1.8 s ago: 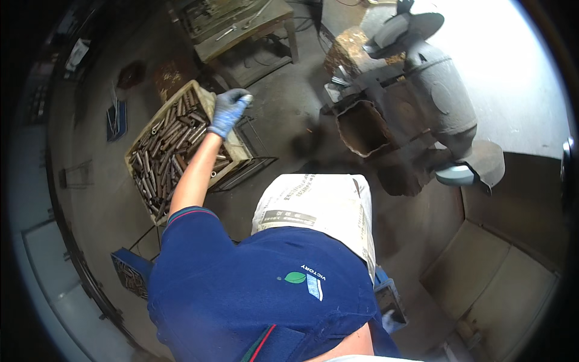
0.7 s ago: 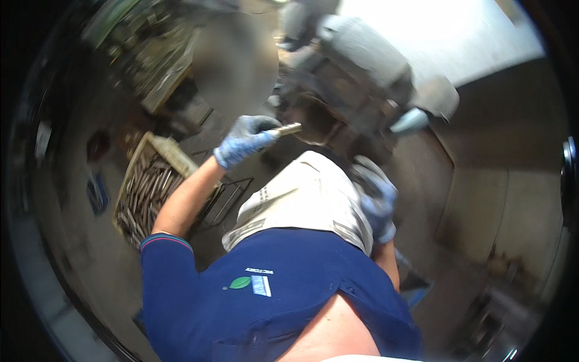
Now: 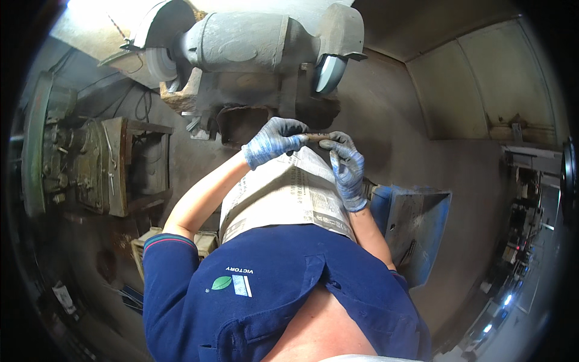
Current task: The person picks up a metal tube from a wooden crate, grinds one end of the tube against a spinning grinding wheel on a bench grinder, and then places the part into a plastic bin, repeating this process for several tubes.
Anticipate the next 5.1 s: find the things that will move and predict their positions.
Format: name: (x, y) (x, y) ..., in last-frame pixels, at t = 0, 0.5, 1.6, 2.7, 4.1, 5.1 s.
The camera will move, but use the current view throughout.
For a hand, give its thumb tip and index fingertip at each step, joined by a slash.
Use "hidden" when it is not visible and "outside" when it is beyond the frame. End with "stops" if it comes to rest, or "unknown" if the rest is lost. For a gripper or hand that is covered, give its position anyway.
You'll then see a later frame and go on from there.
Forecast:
short brown metal tube with holes: (315, 137) (318, 120) (317, 100) (313, 99) (322, 110) (304, 96)
left hand: (307, 139)/(308, 135) (297, 120)/(299, 115) (305, 99)/(307, 99) (298, 96)/(300, 97) (299, 112)/(301, 109) (288, 94)/(291, 95)
right hand: (325, 153)/(324, 144) (331, 140)/(332, 130) (334, 113)/(331, 108) (331, 106)/(323, 106) (339, 137)/(338, 121) (323, 107)/(317, 103)

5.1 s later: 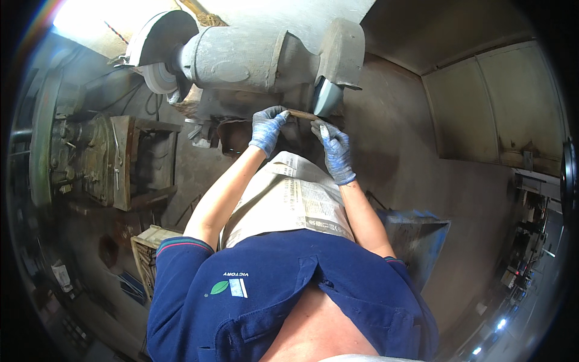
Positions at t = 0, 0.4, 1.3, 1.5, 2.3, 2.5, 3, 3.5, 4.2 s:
short brown metal tube with holes: (303, 115) (305, 138) (319, 135) (316, 127) (307, 116) (323, 121) (307, 115) (320, 151) (379, 263)
left hand: (288, 112)/(290, 113) (284, 138)/(287, 133) (301, 133)/(303, 129) (301, 126)/(302, 125) (293, 112)/(295, 115) (308, 115)/(310, 118) (291, 111)/(294, 114) (299, 150)/(301, 143) (231, 154)/(232, 149)
right hand: (322, 129)/(316, 123) (316, 165)/(320, 148) (332, 163)/(333, 148) (334, 147)/(332, 135) (330, 131)/(320, 128) (346, 132)/(334, 131) (330, 127)/(317, 127) (325, 183)/(332, 164) (375, 266)/(382, 269)

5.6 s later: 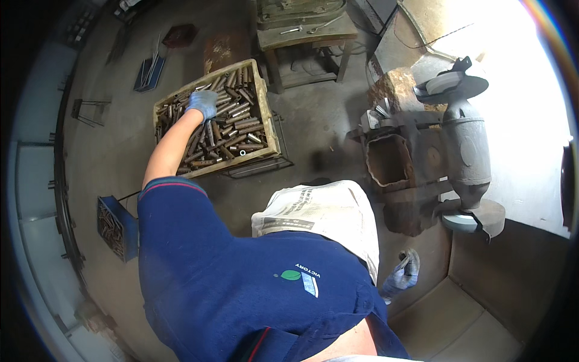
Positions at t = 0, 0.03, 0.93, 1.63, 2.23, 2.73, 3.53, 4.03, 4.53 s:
short brown metal tube with holes: hidden hidden (422, 223) (432, 226) (433, 228) (433, 210) (431, 220) (431, 210) (438, 226)
left hand: (212, 103)/(212, 101) (212, 101)/(210, 100) (421, 207)/(415, 211) (429, 213)/(430, 213) (430, 216)/(430, 217) (431, 201)/(431, 201) (429, 208)/(428, 209) (427, 195)/(428, 196) (434, 208)/(434, 209)
right hand: (408, 258)/(410, 251) (408, 259)/(410, 252) (412, 238)/(422, 234) (427, 247)/(428, 240) (428, 245)/(430, 240) (428, 227)/(430, 223) (430, 237)/(427, 231) (424, 229)/(429, 224) (422, 248)/(434, 242)

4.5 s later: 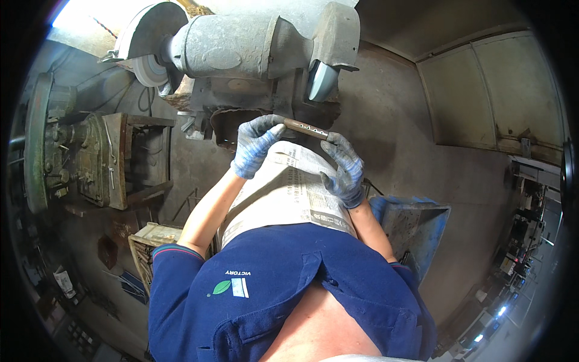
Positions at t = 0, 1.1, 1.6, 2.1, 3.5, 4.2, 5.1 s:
short brown metal tube with holes: (306, 129) (302, 103) (302, 123) (312, 128) (318, 106) (299, 117) (385, 210)
left hand: (281, 129)/(286, 123) (287, 101)/(290, 101) (279, 123)/(282, 118) (289, 118)/(292, 120) (301, 103)/(304, 104) (280, 118)/(283, 115) (338, 183)/(342, 178)
right hand: (319, 170)/(325, 142) (324, 115)/(317, 110) (313, 160)/(318, 136) (316, 170)/(326, 141) (334, 119)/(329, 116) (320, 137)/(315, 127) (374, 244)/(390, 227)

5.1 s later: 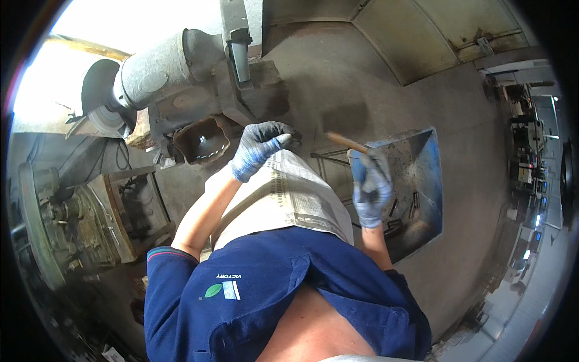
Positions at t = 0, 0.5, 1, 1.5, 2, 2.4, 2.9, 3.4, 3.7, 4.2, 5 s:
short brown metal tube with holes: hidden hidden hidden hidden (178, 191) (234, 144) (245, 115) (252, 98) (256, 94) (262, 89) (239, 93)
left hand: (289, 137)/(294, 133) (200, 178)/(201, 176) (173, 291)/(172, 290) (173, 289)/(173, 288) (172, 208)/(166, 195) (215, 153)/(224, 144) (222, 118)/(228, 115) (235, 106)/(237, 102) (238, 102)/(240, 97) (248, 96)/(249, 93) (228, 98)/(230, 96)
right hand: (353, 182)/(362, 158) (406, 160)/(408, 154) (317, 124)/(312, 112) (316, 128)/(311, 122) (253, 180)/(239, 168) (257, 170)/(255, 145) (266, 127)/(259, 117) (274, 106)/(267, 100) (278, 102)/(270, 98) (283, 96)/(276, 91) (261, 95)/(256, 94)

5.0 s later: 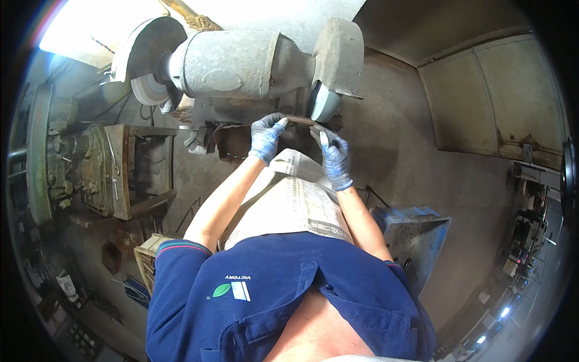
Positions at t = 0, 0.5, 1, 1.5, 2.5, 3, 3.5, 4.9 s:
short brown metal tube with holes: (300, 120) (321, 124) (300, 125) (312, 140) (310, 121) (299, 123) (311, 148) (323, 153)
left hand: (287, 120)/(290, 119) (306, 120)/(308, 120) (281, 126)/(282, 122) (290, 138)/(293, 132) (295, 119)/(298, 119) (281, 122)/(284, 121) (286, 148)/(290, 140) (298, 153)/(300, 146)
right hand: (321, 133)/(316, 128) (340, 134)/(333, 132) (318, 142)/(317, 132) (320, 178)/(326, 154) (327, 133)/(322, 129) (321, 139)/(314, 132) (323, 187)/(328, 162) (339, 188)/(339, 163)

